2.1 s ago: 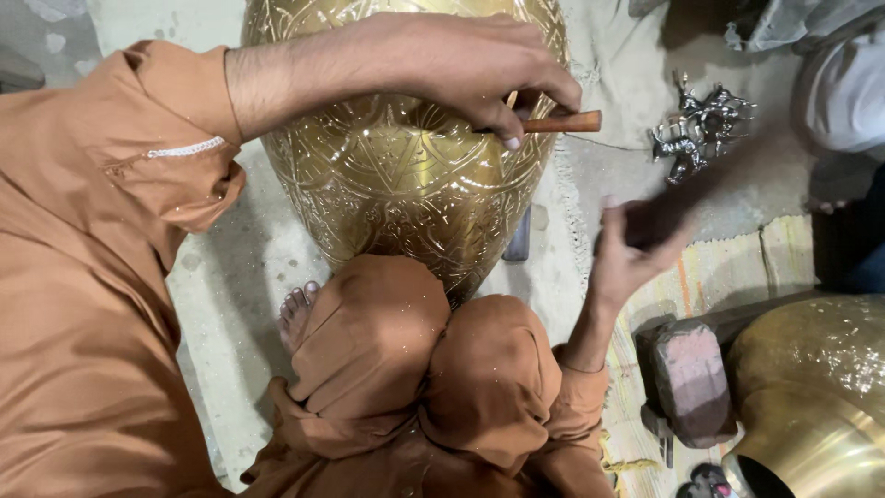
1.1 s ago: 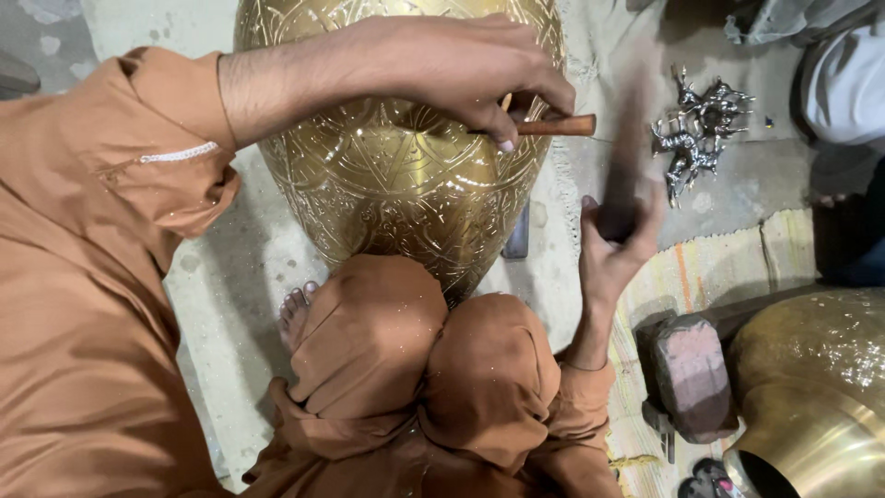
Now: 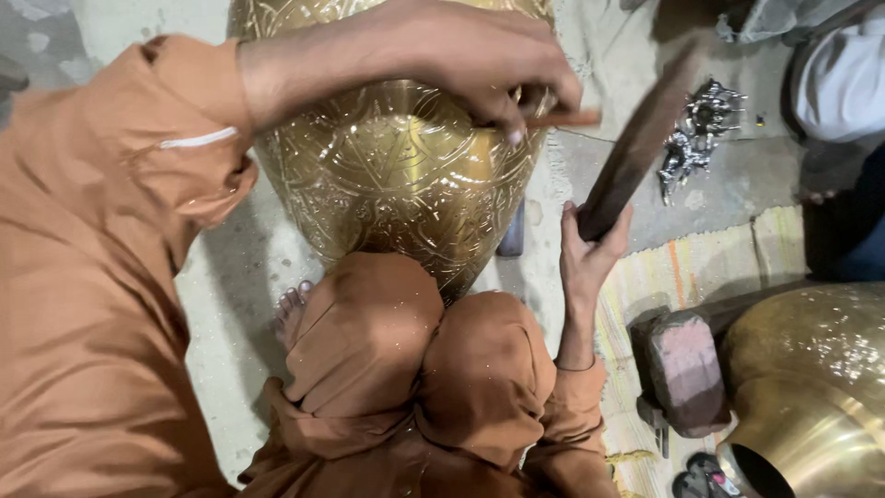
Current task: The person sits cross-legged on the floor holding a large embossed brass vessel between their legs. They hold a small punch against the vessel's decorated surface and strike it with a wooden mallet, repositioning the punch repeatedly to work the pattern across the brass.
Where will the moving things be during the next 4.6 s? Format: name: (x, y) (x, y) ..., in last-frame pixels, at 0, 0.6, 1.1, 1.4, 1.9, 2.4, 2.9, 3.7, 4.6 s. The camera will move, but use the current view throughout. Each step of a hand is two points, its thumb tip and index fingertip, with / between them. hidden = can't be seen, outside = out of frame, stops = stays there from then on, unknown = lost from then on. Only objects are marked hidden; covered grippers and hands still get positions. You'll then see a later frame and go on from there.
small punch with reddish-brown handle: (545, 120) (531, 107) (533, 112) (537, 73) (489, 98) (480, 88) (490, 84) (487, 82) (504, 83)
long dark wooden mallet stick: (640, 142) (615, 120) (722, 152) (594, 135) (595, 67) (557, 49) (710, 54) (763, 67) (641, 72)
left hand: (516, 143)/(535, 116) (505, 138)/(558, 100) (505, 136)/(550, 105) (525, 124)/(562, 64) (483, 117)/(497, 61) (481, 116)/(490, 60) (485, 120)/(494, 81) (490, 110)/(503, 60) (506, 119)/(532, 70)
right hand: (569, 203)/(605, 192) (591, 180)/(631, 153) (603, 189)/(650, 165) (599, 197)/(633, 158) (616, 148)/(632, 96) (644, 86)/(699, 6) (649, 107)/(706, 33) (661, 97)/(740, 34) (655, 151)/(689, 97)

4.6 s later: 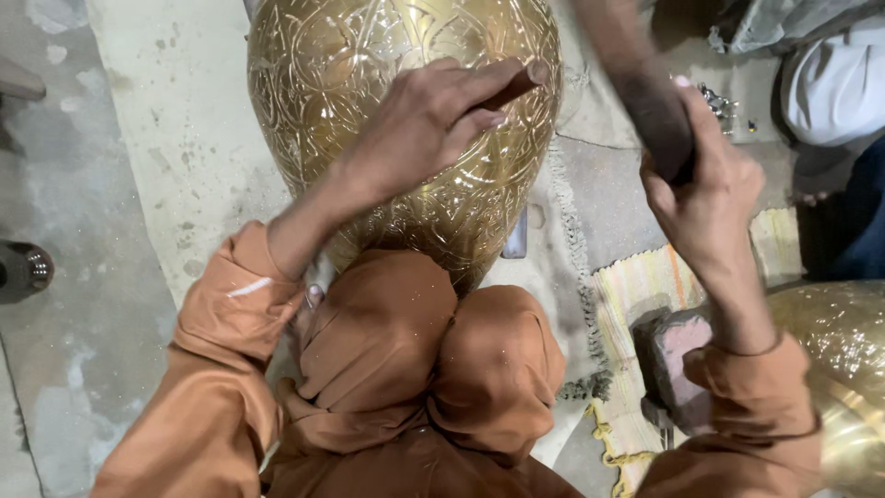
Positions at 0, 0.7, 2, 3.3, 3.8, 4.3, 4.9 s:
small punch with reddish-brown handle: (509, 91) (523, 111) (529, 114) (522, 103) (534, 111) (523, 118) (531, 119)
long dark wooden mallet stick: (639, 80) (750, 109) (706, 116) (590, 83) (705, 100) (571, 110) (632, 126)
left hand: (511, 125)/(536, 79) (516, 138)/(537, 90) (514, 149)/(546, 100) (514, 134)/(536, 80) (521, 134)/(548, 89) (511, 152)/(531, 102) (523, 151)/(550, 104)
right hand: (653, 156)/(685, 104) (654, 127)/(707, 82) (636, 155)/(697, 111) (624, 138)/(640, 123) (652, 150)/(694, 110) (617, 170)/(630, 152) (607, 195)/(636, 159)

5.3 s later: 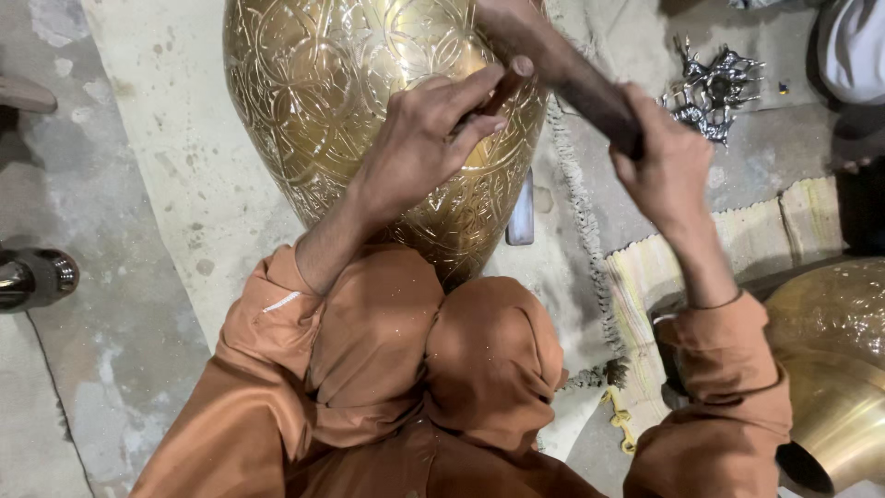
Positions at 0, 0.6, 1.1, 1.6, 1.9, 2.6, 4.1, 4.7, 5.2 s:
small punch with reddish-brown handle: (501, 93) (504, 93) (509, 95) (509, 100) (507, 100) (519, 101) (526, 101) (521, 97) (518, 98)
long dark wooden mallet stick: (570, 76) (711, 55) (624, 65) (587, 68) (737, 83) (582, 96) (618, 66) (671, 73) (723, 64)
left hand: (499, 124)/(507, 73) (500, 123)/(506, 84) (502, 122)/(519, 78) (501, 124)/(516, 76) (499, 128)/(513, 87) (516, 132)/(536, 70) (517, 127)/(537, 78) (517, 126)/(536, 72) (515, 133)/(530, 75)
right hand: (622, 137)/(624, 92) (636, 100)/(673, 32) (698, 116)/(703, 95) (655, 111)/(691, 54) (679, 111)/(690, 55) (623, 147)/(643, 122) (632, 97)/(684, 42) (653, 120)/(688, 76) (658, 82)/(705, 55)

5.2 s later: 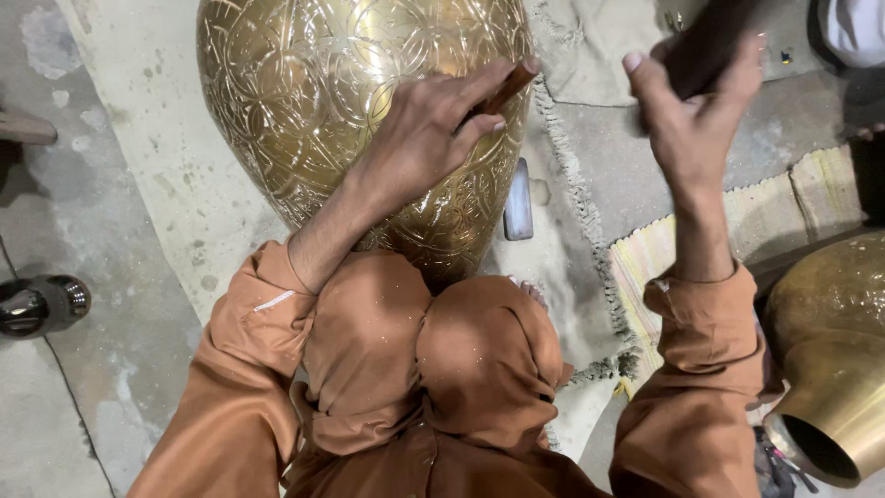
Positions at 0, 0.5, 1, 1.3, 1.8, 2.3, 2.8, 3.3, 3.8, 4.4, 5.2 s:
small punch with reddish-brown handle: (503, 91) (509, 93) (512, 92) (499, 66) (532, 54) (531, 67) (530, 72) (532, 96) (533, 108) (528, 127) (528, 119)
long dark wooden mallet stick: (712, 39) (715, 57) (591, 61) (640, 66) (571, 125) (666, 105) (676, 83) (550, 146) (658, 139) (692, 179) (614, 136)
left hand: (504, 127)/(514, 66) (506, 126)/(528, 62) (503, 124)/(520, 66) (500, 92)/(517, 33) (517, 100)/(563, 33) (515, 107)/(565, 44) (510, 108)/(566, 46) (502, 122)/(554, 84) (501, 125)/(552, 102) (484, 137)/(547, 132) (497, 136)/(546, 116)
right hand: (647, 63)/(693, 31) (638, 98)/(684, 44) (633, 93)/(678, 27) (632, 141)/(663, 95) (543, 190)/(568, 156) (598, 142)/(645, 105) (599, 142)/(644, 108) (527, 192)/(559, 158) (567, 173)/(613, 146) (555, 186)/(600, 170) (570, 177)/(628, 159)

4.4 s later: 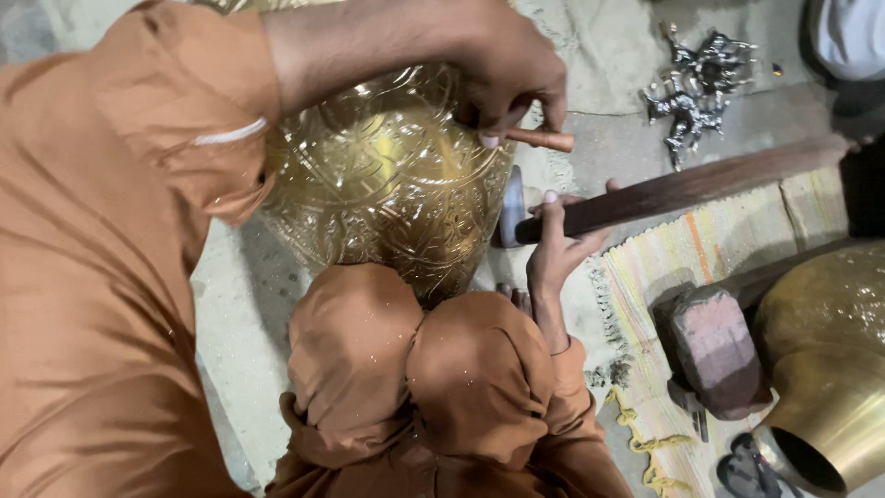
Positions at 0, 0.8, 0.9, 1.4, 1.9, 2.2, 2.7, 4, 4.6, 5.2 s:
small punch with reddish-brown handle: (523, 136) (523, 128) (524, 128) (525, 119) (518, 133) (523, 113) (532, 86) (531, 88) (530, 92) (528, 102)
long dark wooden mallet stick: (684, 190) (608, 145) (704, 197) (697, 169) (698, 190) (641, 158) (665, 145) (626, 101) (637, 91) (601, 104)
left hand: (479, 145)/(542, 140) (492, 145)/(540, 125) (487, 144)/(549, 131) (491, 144)/(529, 117) (483, 147)/(541, 134) (501, 131)/(533, 108) (513, 117)/(544, 73) (507, 119)/(543, 70) (505, 122)/(555, 71) (493, 128)/(545, 100)
right hand: (549, 193)/(594, 178) (564, 185)/(622, 168) (562, 193)/(620, 175) (565, 194)/(612, 181) (562, 201)/(613, 186) (547, 202)/(584, 184) (567, 217)/(593, 186) (571, 186)/(615, 146) (586, 149)/(665, 105) (563, 185)/(624, 155)

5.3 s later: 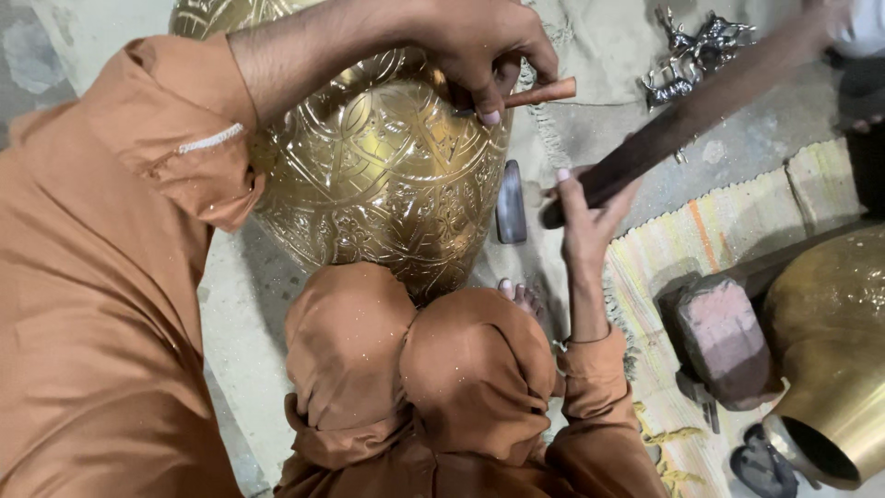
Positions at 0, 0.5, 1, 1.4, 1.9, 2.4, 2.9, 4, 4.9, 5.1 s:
small punch with reddish-brown handle: (521, 98) (523, 85) (525, 98) (527, 91) (527, 100) (529, 91) (562, 2) (496, 73) stops
long dark wooden mallet stick: (691, 118) (720, 126) (603, 133) (605, 87) (622, 94) (722, 124) (617, 108) (742, 63) (724, 62) (643, 56)
left hand: (486, 122)/(536, 91) (499, 120)/(546, 69) (493, 126)/(541, 94) (502, 120)/(544, 79) (498, 125)/(542, 91) (506, 117)/(542, 80) (541, 60)/(553, 32) (494, 113)/(505, 38) stops
right hand: (560, 179)/(619, 144) (588, 151)/(651, 115) (568, 169)/(628, 133) (579, 168)/(638, 127) (574, 164)/(636, 135) (605, 152)/(673, 122) (561, 185)/(597, 150) (664, 99)/(746, 22) (662, 89)/(697, 59) (643, 83)/(722, 16)

